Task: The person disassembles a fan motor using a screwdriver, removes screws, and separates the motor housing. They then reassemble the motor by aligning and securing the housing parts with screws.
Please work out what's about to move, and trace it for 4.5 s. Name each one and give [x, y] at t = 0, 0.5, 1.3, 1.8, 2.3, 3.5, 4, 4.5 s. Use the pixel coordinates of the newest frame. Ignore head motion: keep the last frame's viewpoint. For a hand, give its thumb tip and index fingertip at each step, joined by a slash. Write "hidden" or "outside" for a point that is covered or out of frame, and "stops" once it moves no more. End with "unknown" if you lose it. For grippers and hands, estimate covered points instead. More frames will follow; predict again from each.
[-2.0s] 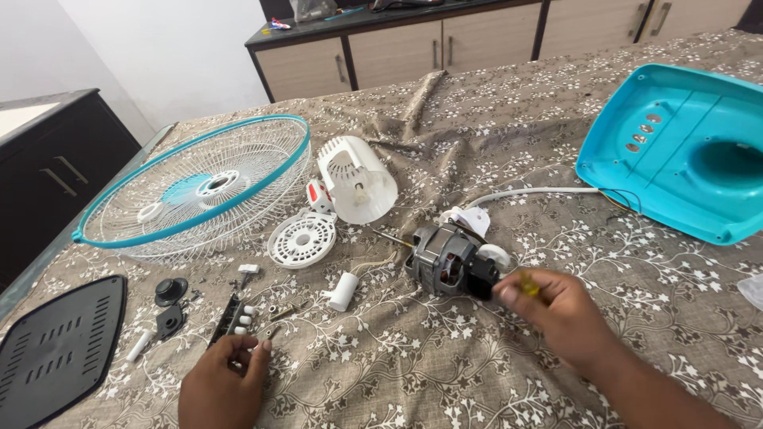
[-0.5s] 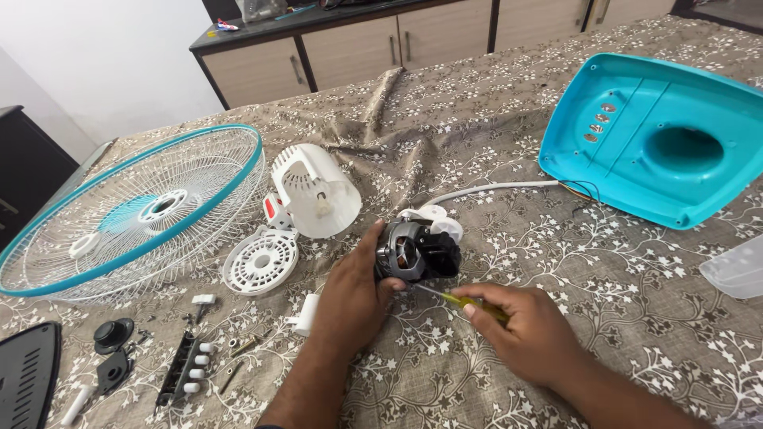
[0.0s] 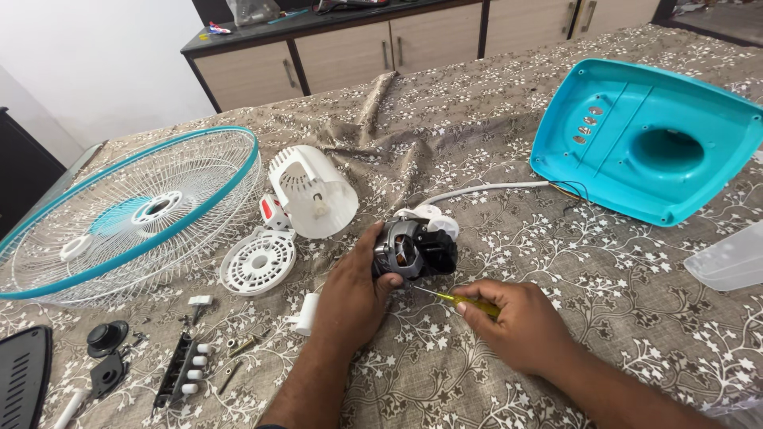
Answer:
yellow-handled screwdriver: [460, 300] [452, 291] [451, 291] [451, 286] [450, 291] [448, 282] [495, 244] [483, 252]
left hand: [405, 276]/[376, 223] [414, 273]/[363, 221] [418, 276]/[365, 223] [408, 270]/[361, 225] [409, 270]/[362, 223] [406, 268]/[355, 222] [413, 281]/[365, 224] [424, 296]/[375, 224]
right hand: [459, 307]/[458, 297] [457, 288]/[473, 311] [457, 302]/[473, 292] [462, 304]/[470, 294] [452, 290]/[467, 319] [459, 296]/[456, 275] [504, 255]/[489, 241] [495, 266]/[485, 247]

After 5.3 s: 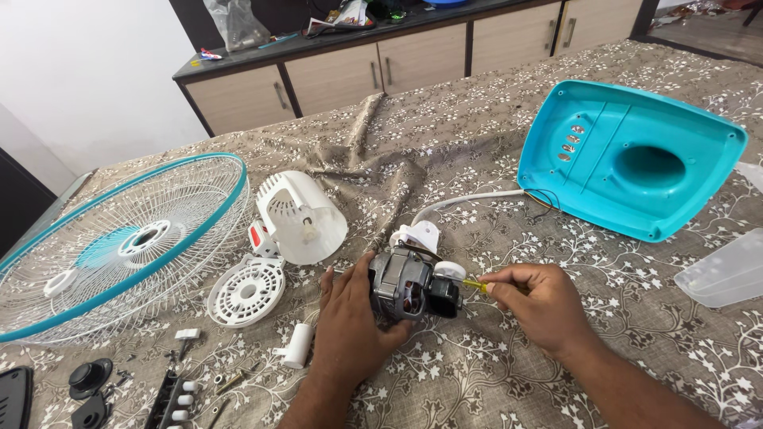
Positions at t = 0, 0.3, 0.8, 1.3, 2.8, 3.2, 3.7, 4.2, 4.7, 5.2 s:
yellow-handled screwdriver: [473, 284] [473, 288] [473, 288] [477, 288] [470, 307] stops
right hand: [491, 290]/[482, 285] [486, 287]/[487, 299] [482, 284]/[491, 299] [477, 297]/[495, 296] [479, 301]/[490, 321] [477, 303]/[491, 319] [476, 305]/[489, 323] [475, 306]/[491, 321] [473, 314]/[486, 320] [485, 288]/[493, 316]

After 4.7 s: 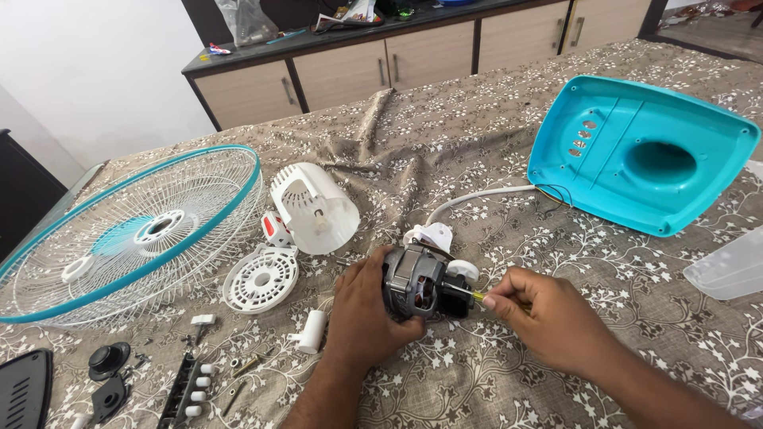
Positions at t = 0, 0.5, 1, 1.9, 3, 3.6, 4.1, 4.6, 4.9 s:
yellow-handled screwdriver: [479, 296] [482, 295] [475, 292] [476, 299] [462, 259] stops
right hand: [483, 302]/[496, 309] [496, 277]/[503, 305] [483, 290]/[504, 306] [485, 314]/[491, 310] [474, 258]/[467, 263] [475, 261]/[471, 266] [475, 262]/[473, 268] [471, 260]/[476, 265] [469, 260]/[474, 262]

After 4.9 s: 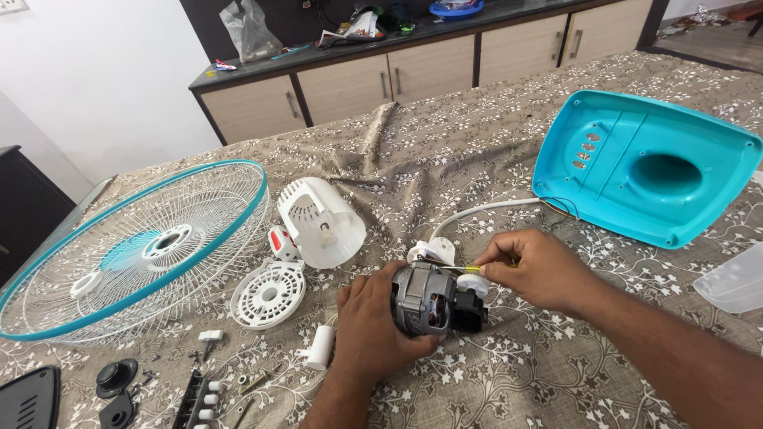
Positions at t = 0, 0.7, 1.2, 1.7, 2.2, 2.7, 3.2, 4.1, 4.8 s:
yellow-handled screwdriver: [472, 269] [471, 270] [472, 270] [468, 268] [469, 268] [467, 273] [469, 273] [509, 265] [501, 274]
left hand: [432, 342]/[399, 264] [431, 344]/[399, 264] [434, 340]/[401, 263] [429, 336]/[396, 262] [430, 338]/[403, 263] [432, 341]/[404, 264] [431, 340]/[402, 264] [419, 338]/[385, 247] [415, 340]/[386, 247]
right hand: [478, 272]/[482, 274] [480, 272]/[484, 275] [478, 261]/[502, 288] [470, 276]/[486, 269] [473, 276]/[496, 274] [470, 276]/[489, 275] [469, 265]/[489, 285] [494, 269]/[510, 293] [478, 305]/[509, 301]

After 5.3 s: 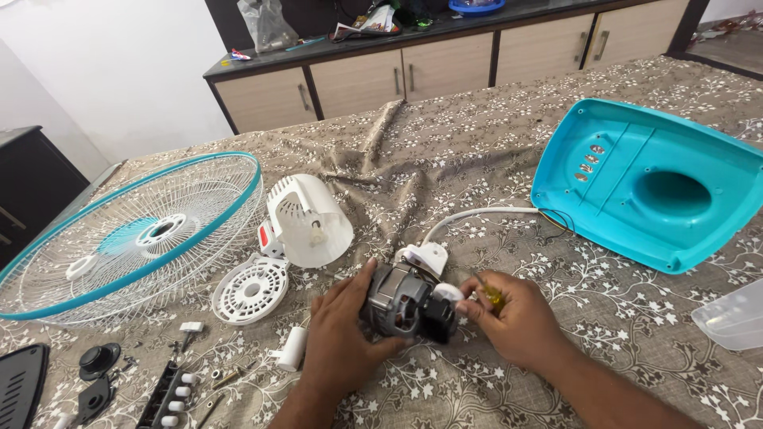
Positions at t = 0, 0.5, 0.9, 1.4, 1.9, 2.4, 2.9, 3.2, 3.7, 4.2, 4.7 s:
yellow-handled screwdriver: [491, 294] [507, 293] [507, 286] [491, 284] [488, 279] [500, 276] [468, 287] [472, 272] [470, 275] [416, 338] [410, 342]
grey fan motor assembly: [407, 304] [416, 296] [393, 290] [393, 292] [398, 280] [391, 280] [398, 283] [388, 275] stops
left hand: [410, 349]/[368, 259] [396, 328]/[362, 267] [361, 316]/[358, 264] [411, 341]/[370, 255] [417, 340]/[389, 261] [378, 371]/[346, 303] [441, 344]/[374, 273] [379, 310]/[357, 261] [360, 321]/[342, 264] [373, 331]/[352, 271] [376, 330]/[352, 267]
right hand: [458, 308]/[466, 303] [461, 321]/[492, 316] [473, 291]/[481, 304] [458, 326]/[494, 302] [461, 309]/[491, 291] [472, 278]/[499, 299] [469, 297]/[478, 301] [474, 282]/[478, 289] [474, 292]/[469, 281] [426, 354]/[424, 342] [419, 354]/[418, 343]

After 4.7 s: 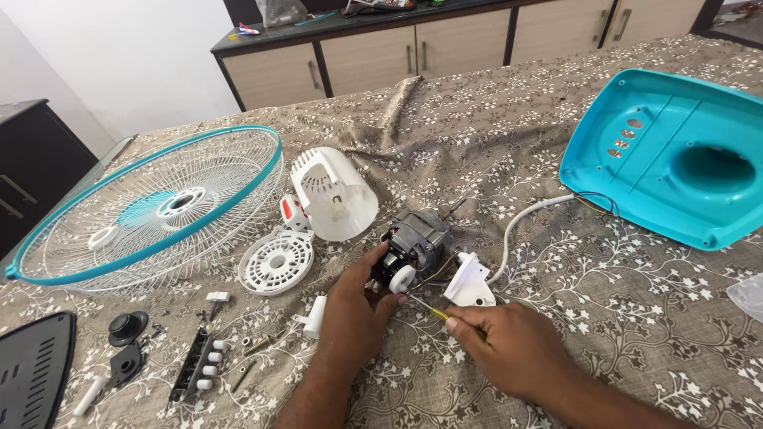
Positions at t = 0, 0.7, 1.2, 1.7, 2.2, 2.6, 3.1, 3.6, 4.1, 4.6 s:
yellow-handled screwdriver: [440, 315] [448, 313] [451, 307] [467, 301] [465, 303] stops
left hand: [408, 301]/[383, 239] [414, 302]/[384, 243] [420, 303]/[384, 244] stops
right hand: [451, 326]/[447, 316] [460, 317]/[453, 334] [461, 309]/[452, 332] [455, 315]/[464, 298] [459, 317]/[483, 308] [462, 312]/[473, 306] [461, 312]/[479, 283] [455, 313]/[478, 278] [467, 302]/[472, 280] [464, 299]/[463, 286]

